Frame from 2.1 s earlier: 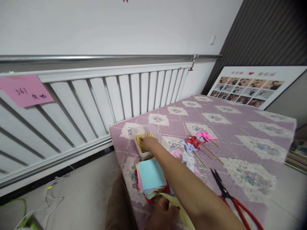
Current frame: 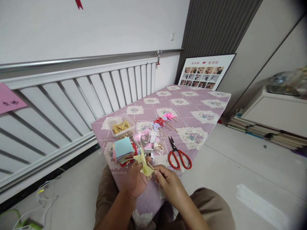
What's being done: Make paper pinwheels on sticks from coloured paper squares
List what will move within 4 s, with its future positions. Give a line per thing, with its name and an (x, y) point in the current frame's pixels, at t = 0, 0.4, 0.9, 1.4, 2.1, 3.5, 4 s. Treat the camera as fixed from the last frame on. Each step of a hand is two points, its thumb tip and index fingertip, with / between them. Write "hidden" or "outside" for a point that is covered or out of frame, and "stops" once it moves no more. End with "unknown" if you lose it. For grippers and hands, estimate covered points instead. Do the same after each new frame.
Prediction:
yellow paper pinwheel: (137, 165) (142, 169) (142, 169) (142, 171) (142, 169) (140, 157) (161, 139)
wooden stick: (153, 168) (151, 170) (150, 172) (149, 174) (148, 173) (152, 172) (173, 155)
right hand: (154, 170)/(153, 177) (151, 171)/(148, 175) (149, 174)/(149, 177) (148, 175)/(148, 179) (149, 176)/(148, 180) (156, 178)/(156, 182) (178, 162)/(178, 167)

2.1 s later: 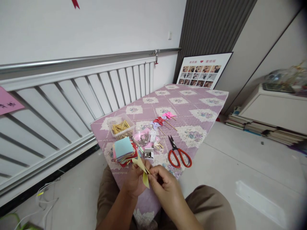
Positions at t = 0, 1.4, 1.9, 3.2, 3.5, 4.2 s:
yellow paper pinwheel: (143, 169) (140, 156) (161, 138) (168, 113) (168, 114) (165, 114)
wooden stick: (149, 172) (152, 171) (172, 154) (175, 121) (175, 122) (173, 121)
right hand: (150, 175)/(149, 179) (157, 177)/(157, 180) (178, 160)/(179, 165) (179, 122)/(180, 122) (180, 124)/(181, 123) (181, 134)/(182, 133)

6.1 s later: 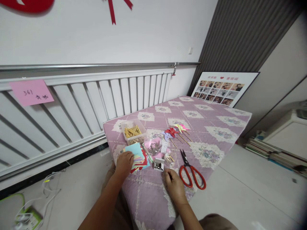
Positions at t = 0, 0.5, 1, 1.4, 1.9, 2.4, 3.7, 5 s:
light blue paper square: (133, 151) (133, 146) (152, 165) (161, 178) (165, 176) (160, 180) (155, 175) (152, 168)
red-handled scissors: (189, 170) (189, 170) (189, 170) (189, 170) (189, 170) (189, 170) (189, 175) (187, 229)
left hand: (133, 157)/(135, 156) (127, 150)/(130, 149) (140, 169)/(146, 165) (149, 179)/(157, 177) (148, 168)/(156, 168) (160, 175)/(160, 173) (155, 173)/(155, 170) (152, 171)/(150, 166)
right hand: (166, 172)/(164, 172) (166, 172)/(163, 172) (166, 173)/(161, 173) (164, 176)/(161, 173) (168, 174)/(165, 171) (163, 177)/(161, 172) (189, 180)/(188, 175) outside/(177, 220)

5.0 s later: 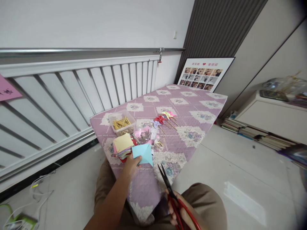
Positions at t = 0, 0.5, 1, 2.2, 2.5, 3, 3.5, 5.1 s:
light blue paper square: (143, 154) (143, 155) (146, 156) (148, 157) (148, 157) (148, 158) (147, 157) (156, 159)
red-handled scissors: (175, 199) (169, 201) (166, 194) (168, 195) (168, 194) (167, 195) (166, 194) (175, 166)
left hand: (143, 157)/(141, 153) (141, 156)/(140, 150) (143, 157)/(142, 150) (143, 157)/(144, 152) (143, 157)/(144, 151) (143, 157)/(144, 152) (143, 158)/(144, 153) (130, 159)/(143, 153)
right hand: (182, 208)/(167, 193) (174, 212)/(159, 193) (168, 201)/(157, 186) (166, 200)/(156, 185) (165, 199)/(156, 184) (166, 201)/(155, 185) (165, 200)/(154, 186) (163, 162)/(167, 154)

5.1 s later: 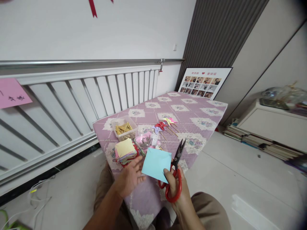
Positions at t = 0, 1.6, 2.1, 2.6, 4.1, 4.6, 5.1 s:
light blue paper square: (157, 164) hidden (145, 155) (146, 156) (145, 154) (151, 157) (158, 159)
red-handled scissors: (175, 171) hidden (161, 196) (162, 196) (163, 196) (178, 169) (177, 164)

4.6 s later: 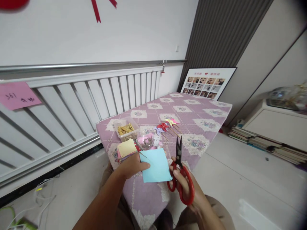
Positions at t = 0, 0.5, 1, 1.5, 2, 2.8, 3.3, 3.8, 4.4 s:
light blue paper square: (153, 157) (159, 160) (160, 161) (144, 149) (142, 148) (143, 150) stops
red-handled scissors: (179, 170) (178, 165) (178, 167) (171, 184) (161, 194) (161, 190) stops
right hand: (173, 169)/(172, 158) (166, 161)/(169, 155) (167, 163)/(170, 159) (169, 179)/(165, 169) (159, 199)/(153, 185) (154, 195)/(151, 180) stops

